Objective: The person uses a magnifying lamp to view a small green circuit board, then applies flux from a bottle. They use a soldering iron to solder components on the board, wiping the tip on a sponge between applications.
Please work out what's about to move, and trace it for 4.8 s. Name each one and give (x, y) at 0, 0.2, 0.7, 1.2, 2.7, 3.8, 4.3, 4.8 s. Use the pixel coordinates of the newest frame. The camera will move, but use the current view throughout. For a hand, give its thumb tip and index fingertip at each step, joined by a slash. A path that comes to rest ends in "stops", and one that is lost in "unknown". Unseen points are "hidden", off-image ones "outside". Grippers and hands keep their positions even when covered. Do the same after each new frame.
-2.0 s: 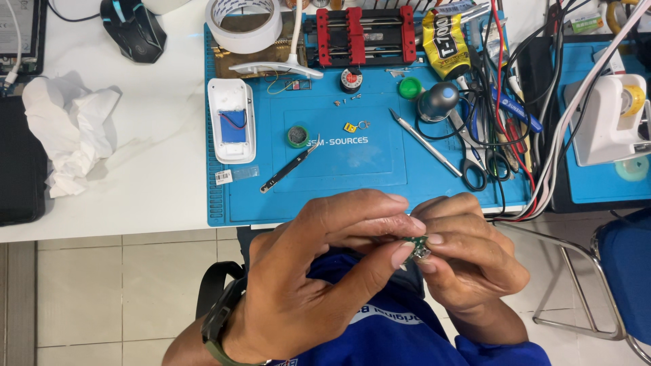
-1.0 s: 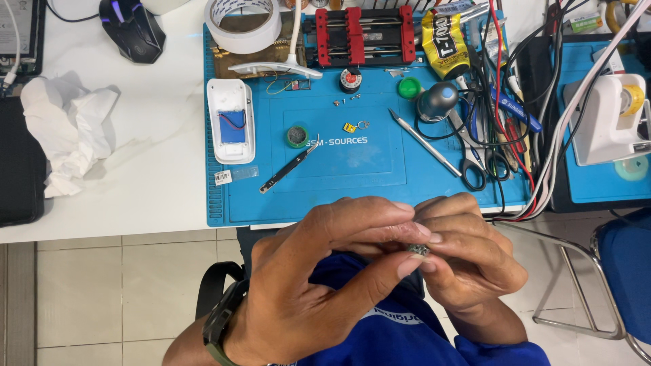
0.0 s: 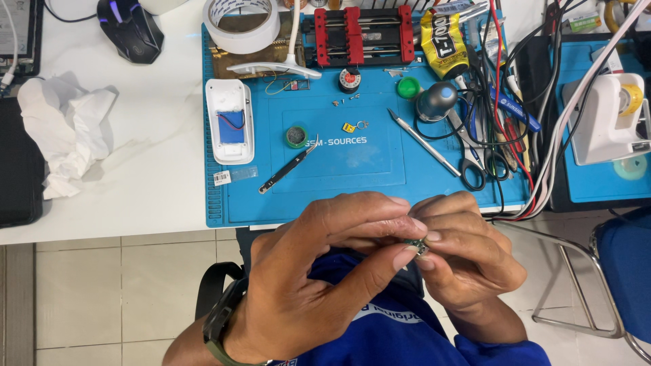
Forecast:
small green circuit board: (417, 246) (417, 246) (416, 245) (403, 239) (354, 181) (347, 167) stops
left hand: (408, 253)/(395, 202) (408, 251)/(395, 204) (406, 253)/(395, 202) (392, 240)/(382, 195) (349, 184)/(332, 171) (334, 175)/(327, 152) (306, 175)/(300, 162) unknown
right hand: (423, 256)/(430, 239) (423, 255)/(430, 238) (421, 253)/(432, 239) (414, 246)/(422, 229) (358, 196)/(362, 173) (364, 161)/(370, 167) (370, 157)/(377, 168) (376, 162)/(380, 167)

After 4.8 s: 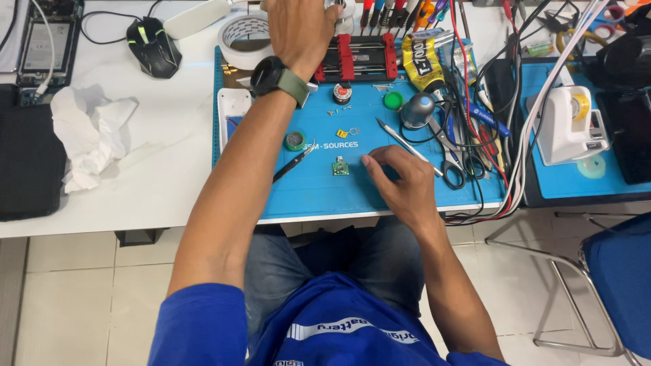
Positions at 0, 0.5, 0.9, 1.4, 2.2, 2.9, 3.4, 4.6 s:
small flux bottle with white cap: hidden (342, 22) (355, 146) (371, 164) (364, 171) (364, 170) (368, 170) (356, 179)
right hand: (365, 159)/(368, 165) (367, 155)/(370, 159) (354, 162)/(356, 144) (369, 174)/(373, 157) (362, 177)/(365, 163) (362, 175)/(365, 162) (366, 177)/(372, 162) (355, 187)/(360, 174)

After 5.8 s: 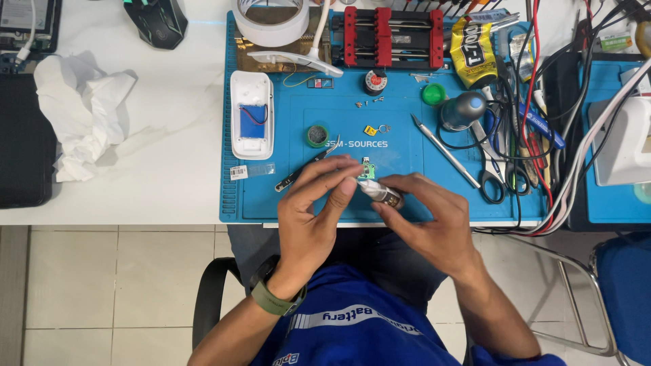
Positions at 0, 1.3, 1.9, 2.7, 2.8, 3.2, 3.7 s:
small flux bottle with white cap: (380, 192) (353, 80) stops
black curved tweezers: (309, 164) (309, 164) (318, 162) (353, 140) (350, 143) stops
left hand: (351, 181)/(358, 164) (350, 190)/(347, 167) (320, 162)/(309, 128) (319, 151)/(296, 105) (318, 152)/(299, 104) (319, 152)/(302, 105) (320, 153)/(303, 111)
right hand: (370, 201)/(378, 180) (472, 74)/(479, 55) (430, 109)/(434, 97) (359, 145)/(351, 133) (355, 148)/(349, 141) (348, 152)/(343, 145) (350, 149)/(342, 145)

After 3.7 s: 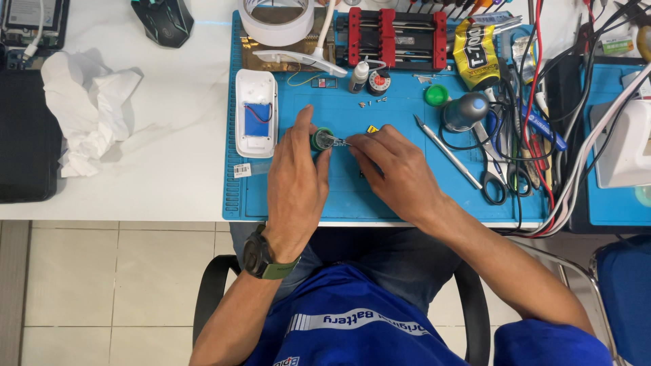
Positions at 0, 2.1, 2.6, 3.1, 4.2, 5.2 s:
black curved tweezers: (353, 142) (344, 175) (340, 174) (340, 173) (333, 171) (335, 162)
green-handled soldering iron: hidden hidden (429, 211) (410, 201) (421, 194) (403, 198)
left hand: (325, 151)/(309, 108) (342, 180)/(346, 174) (346, 172)/(345, 172) (346, 172)/(345, 173) (341, 167)/(341, 167) (367, 174)/(356, 168)

